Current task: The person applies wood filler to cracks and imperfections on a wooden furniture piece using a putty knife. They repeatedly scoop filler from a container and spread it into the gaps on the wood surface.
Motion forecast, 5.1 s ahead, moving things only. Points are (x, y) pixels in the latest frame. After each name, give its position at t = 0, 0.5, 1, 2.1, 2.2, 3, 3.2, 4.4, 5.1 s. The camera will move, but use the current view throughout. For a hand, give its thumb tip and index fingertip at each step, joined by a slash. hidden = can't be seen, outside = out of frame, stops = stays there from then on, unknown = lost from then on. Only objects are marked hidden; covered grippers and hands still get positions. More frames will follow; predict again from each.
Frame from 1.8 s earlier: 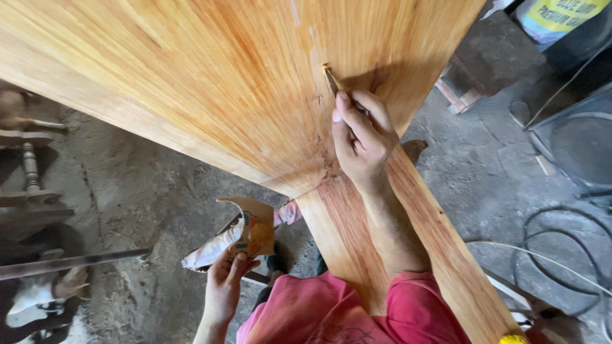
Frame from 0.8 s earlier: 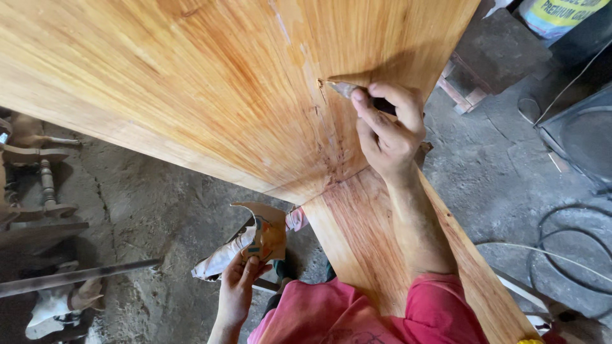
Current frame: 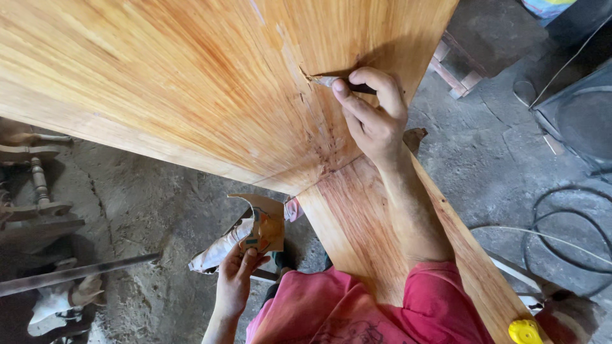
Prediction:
narrow metal putty knife: (352, 86) (348, 98) (372, 70) (358, 95) (363, 95) (367, 63) (362, 61) (375, 67) (362, 74)
cardboard scrap with wood filler: (265, 226) (266, 228) (265, 231) (261, 235) (261, 235) (262, 234) (262, 235) (256, 233) (251, 233)
left hand: (251, 249)/(260, 239) (253, 251)/(262, 241) (252, 254)/(261, 243) (249, 257)/(258, 249) (248, 258)/(256, 248) (249, 258)/(257, 248) (249, 259)/(257, 248) (243, 257)/(252, 245) (237, 257)/(245, 244)
right hand: (345, 95)/(339, 86) (336, 102)/(328, 91) (362, 76)/(350, 65) (351, 103)/(339, 97) (353, 104)/(340, 98) (340, 67)/(331, 64) (339, 72)/(324, 70) (350, 77)/(331, 76) (344, 89)/(323, 87)

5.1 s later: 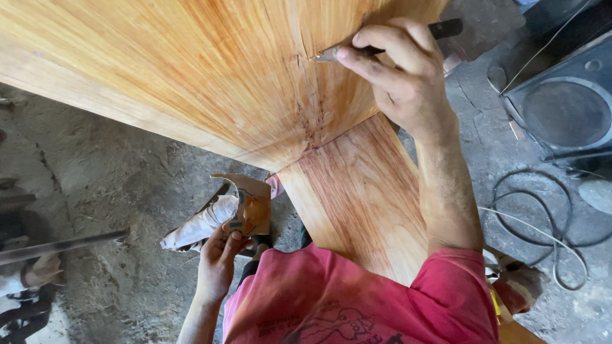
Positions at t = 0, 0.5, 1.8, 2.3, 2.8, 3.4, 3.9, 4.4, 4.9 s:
narrow metal putty knife: (381, 44) (377, 19) hidden (326, 199) (277, 232) (285, 236) (388, 172) (388, 66) (382, 47)
cardboard scrap with wood filler: (250, 208) (248, 213) (255, 206) (263, 196) (235, 210) (249, 206) (232, 200) (270, 212) (280, 221)
left hand: (236, 232)/(243, 219) (234, 236)/(243, 225) (239, 234)/(242, 219) (240, 222)/(250, 210) (219, 240)/(229, 226) (227, 234)/(236, 219) (220, 226)/(231, 220) (257, 231)/(268, 226) (263, 243)/(273, 238)
right hand: (360, 61)/(339, 56) (372, 31)/(347, 20) (329, 66)/(318, 54) (330, 205)/(328, 183) (291, 234)/(278, 226) (289, 240)/(276, 230) (385, 178)/(394, 170) (393, 76)/(396, 62) (385, 66)/(386, 50)

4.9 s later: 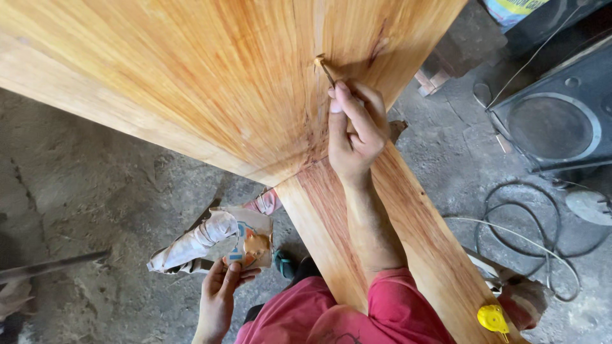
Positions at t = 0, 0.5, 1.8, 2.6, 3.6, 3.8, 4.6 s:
narrow metal putty knife: (335, 86) (334, 98) (337, 95) (350, 93) (342, 79) (339, 78) (345, 79)
right hand: (339, 102)/(337, 90) (334, 109)/(328, 93) (330, 97)/(325, 88) (347, 104)/(338, 95) (339, 85)/(322, 80) (339, 85)/(321, 79) (340, 78)/(318, 76)

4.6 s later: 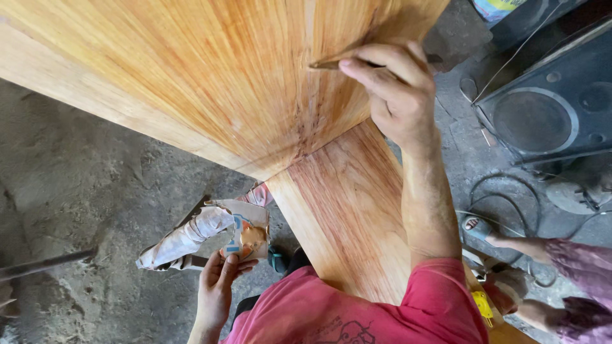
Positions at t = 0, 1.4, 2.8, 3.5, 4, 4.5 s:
narrow metal putty knife: (371, 63) (358, 57) (370, 63) (357, 61) (349, 122) (280, 234)
cardboard scrap with wood filler: (248, 232) (251, 239) (249, 243) (249, 243) (239, 233) (226, 221)
left hand: (231, 257)/(242, 250) (236, 263)/(247, 256) (234, 267)/(245, 260) (234, 267)/(244, 259) (227, 249)/(233, 242) (205, 247)/(215, 234)
right hand: (364, 61)/(344, 57) (339, 63)/(333, 57) (358, 59)/(340, 58) (357, 65)/(334, 59) (352, 123)/(344, 118) (283, 233)/(275, 225)

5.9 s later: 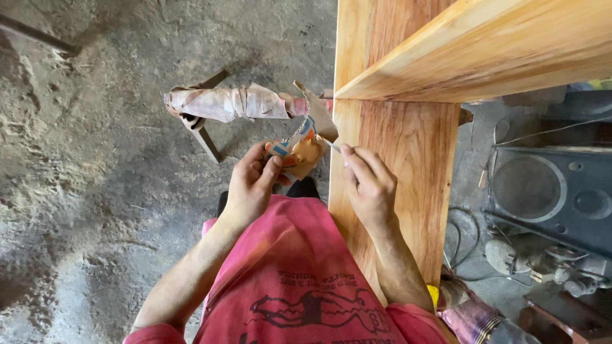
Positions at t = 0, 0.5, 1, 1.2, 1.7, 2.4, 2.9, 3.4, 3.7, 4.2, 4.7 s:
narrow metal putty knife: (344, 153) (368, 155) (367, 155) (368, 153) (393, 169) (484, 106) (480, 108) (477, 112) (495, 90) (463, 42) hidden
cardboard scrap with wood filler: (306, 146) (302, 146) (307, 154) (306, 156) (311, 156) (343, 166) (389, 138) (390, 131) (392, 122) (415, 122) hidden
left hand: (278, 157)/(284, 147) (274, 158)/(280, 146) (278, 165)/(285, 157) (277, 166)/(284, 156) (280, 161)/(287, 157) (319, 166)/(318, 167) (373, 127)/(369, 125) (371, 120)/(367, 119) (373, 107)/(367, 108) (386, 99)/(381, 98) (395, 98)/(396, 96)
right hand: (349, 162)/(344, 146) (357, 158)/(348, 144) (361, 162)/(344, 153) (357, 161)/(343, 154) (384, 167)/(383, 160) (477, 113)/(489, 106) (477, 111)/(488, 103) (473, 119)/(483, 114) (492, 93)/(502, 87) (458, 43)/(468, 36) (459, 57)/(472, 52)

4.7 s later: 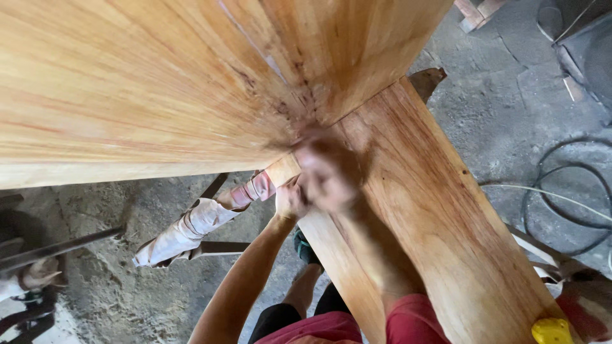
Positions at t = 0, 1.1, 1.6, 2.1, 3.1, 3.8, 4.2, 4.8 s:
narrow metal putty knife: hidden (364, 86) (361, 71) (350, 85) (362, 88) (358, 79) (374, 79) (365, 86)
left hand: (311, 161)/(311, 158) (311, 177)/(307, 179) (310, 176)/(306, 179) (309, 177)/(307, 177) (312, 180)/(307, 182) stops
right hand: (298, 143)/(298, 142) (349, 91)/(342, 86) (343, 86)/(336, 84) (335, 94)/(334, 90) (340, 99)/(329, 101) (337, 90)/(332, 90) (349, 81)/(346, 82) (352, 94)/(330, 98)

